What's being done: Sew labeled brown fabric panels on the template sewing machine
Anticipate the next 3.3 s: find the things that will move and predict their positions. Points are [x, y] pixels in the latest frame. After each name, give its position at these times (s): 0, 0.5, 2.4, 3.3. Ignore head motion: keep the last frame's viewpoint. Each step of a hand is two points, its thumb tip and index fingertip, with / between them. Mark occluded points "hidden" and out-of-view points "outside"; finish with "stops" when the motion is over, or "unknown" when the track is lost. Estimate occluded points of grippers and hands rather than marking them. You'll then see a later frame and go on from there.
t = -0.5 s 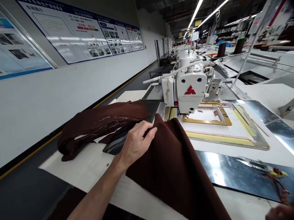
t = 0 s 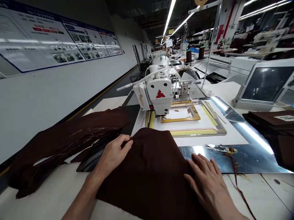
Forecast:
plain brown fabric panel: [149, 174] [159, 156] [176, 115] [175, 117]
left hand: [130, 141]/[130, 142] [129, 134]/[128, 133] unknown
right hand: [187, 173]/[186, 161] [216, 168]/[211, 156] [204, 105]/[205, 106] [201, 125]/[196, 125]

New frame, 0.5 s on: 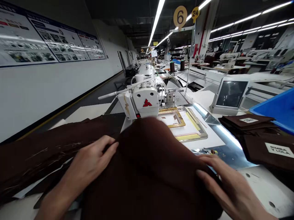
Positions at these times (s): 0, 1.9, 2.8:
plain brown fabric panel: [149, 171] [165, 123] [164, 125]
right hand: [205, 176]/[200, 163] [189, 112]/[190, 113] [188, 132]/[183, 132]

